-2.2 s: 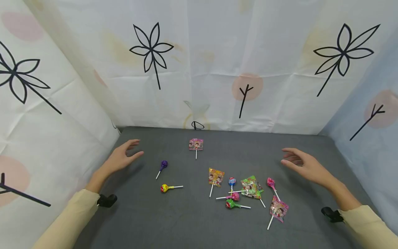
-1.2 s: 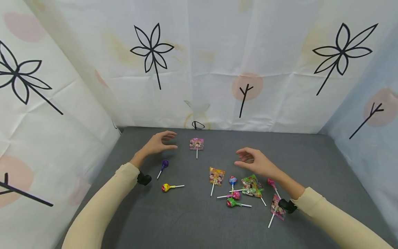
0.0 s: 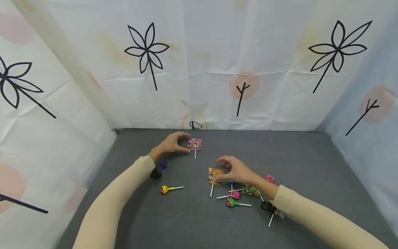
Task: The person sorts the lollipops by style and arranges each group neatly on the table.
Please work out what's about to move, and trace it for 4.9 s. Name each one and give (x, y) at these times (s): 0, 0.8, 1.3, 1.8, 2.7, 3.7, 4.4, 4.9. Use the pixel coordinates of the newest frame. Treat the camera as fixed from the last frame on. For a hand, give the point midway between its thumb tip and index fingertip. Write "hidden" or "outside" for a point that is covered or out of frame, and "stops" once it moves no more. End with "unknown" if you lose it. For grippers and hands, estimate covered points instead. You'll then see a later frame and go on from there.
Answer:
flat lollipop in orange wrapper: (215, 176) (215, 176) (216, 176) (216, 173) (220, 159) (212, 146) (209, 147) (209, 147)
right hand: (216, 171) (212, 178) (213, 178) (215, 173) (222, 153) (215, 141) (212, 143) (216, 144)

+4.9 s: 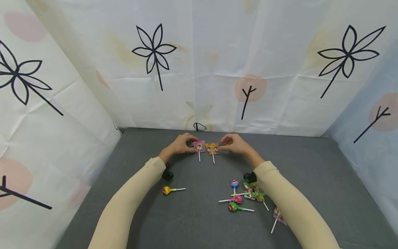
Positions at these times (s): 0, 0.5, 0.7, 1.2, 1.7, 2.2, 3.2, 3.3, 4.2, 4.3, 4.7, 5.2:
flat lollipop in green wrapper: (252, 192) (252, 192) (252, 192) (252, 192) (252, 192) (252, 192) (253, 190) (253, 190) (253, 189) (252, 187) (254, 181) (258, 169)
right hand: (220, 146) (225, 147) (228, 149) (239, 157) (250, 171) (254, 183) (252, 192) (252, 193) (253, 190) (254, 188) (259, 182) (262, 166)

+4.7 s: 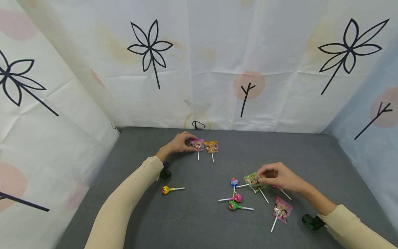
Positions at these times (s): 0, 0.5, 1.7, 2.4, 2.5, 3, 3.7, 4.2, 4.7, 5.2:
flat lollipop in green wrapper: (253, 180) (258, 168) (242, 147) (231, 144) (230, 144) (227, 144) (225, 146) stops
right hand: (259, 180) (262, 165) (242, 142) (231, 140) (229, 140) (227, 140) (224, 143) stops

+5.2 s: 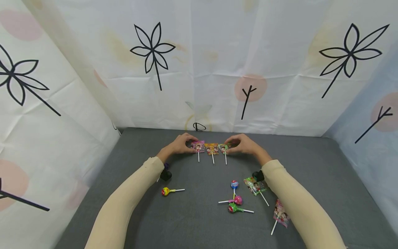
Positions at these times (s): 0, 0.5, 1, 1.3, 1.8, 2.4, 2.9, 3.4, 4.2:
flat lollipop in green wrapper: (254, 185) (254, 185) (254, 185) (254, 185) (254, 185) (254, 185) (254, 185) (256, 185) (254, 176)
right hand: (226, 148) (235, 148) (244, 157) (251, 163) (254, 170) (255, 183) (254, 187) (253, 187) (252, 178)

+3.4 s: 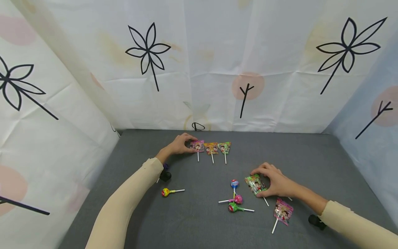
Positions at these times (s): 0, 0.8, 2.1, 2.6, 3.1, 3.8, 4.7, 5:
flat lollipop in green wrapper: (256, 184) (253, 175) (245, 155) (241, 150) (237, 149) stops
right hand: (252, 186) (252, 178) (243, 157) (239, 152) (235, 151) (240, 146) (263, 159) (269, 164)

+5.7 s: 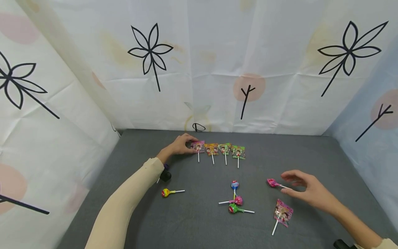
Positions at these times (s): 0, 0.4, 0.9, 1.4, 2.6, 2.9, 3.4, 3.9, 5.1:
flat lollipop in pink wrapper: (283, 213) (283, 213) (283, 213) (283, 212) (282, 198) (282, 177) (274, 157) (264, 150) (253, 154)
right hand: (282, 184) (290, 194) (286, 204) (279, 213) (285, 189) (285, 170) (277, 153) (266, 144) (256, 149)

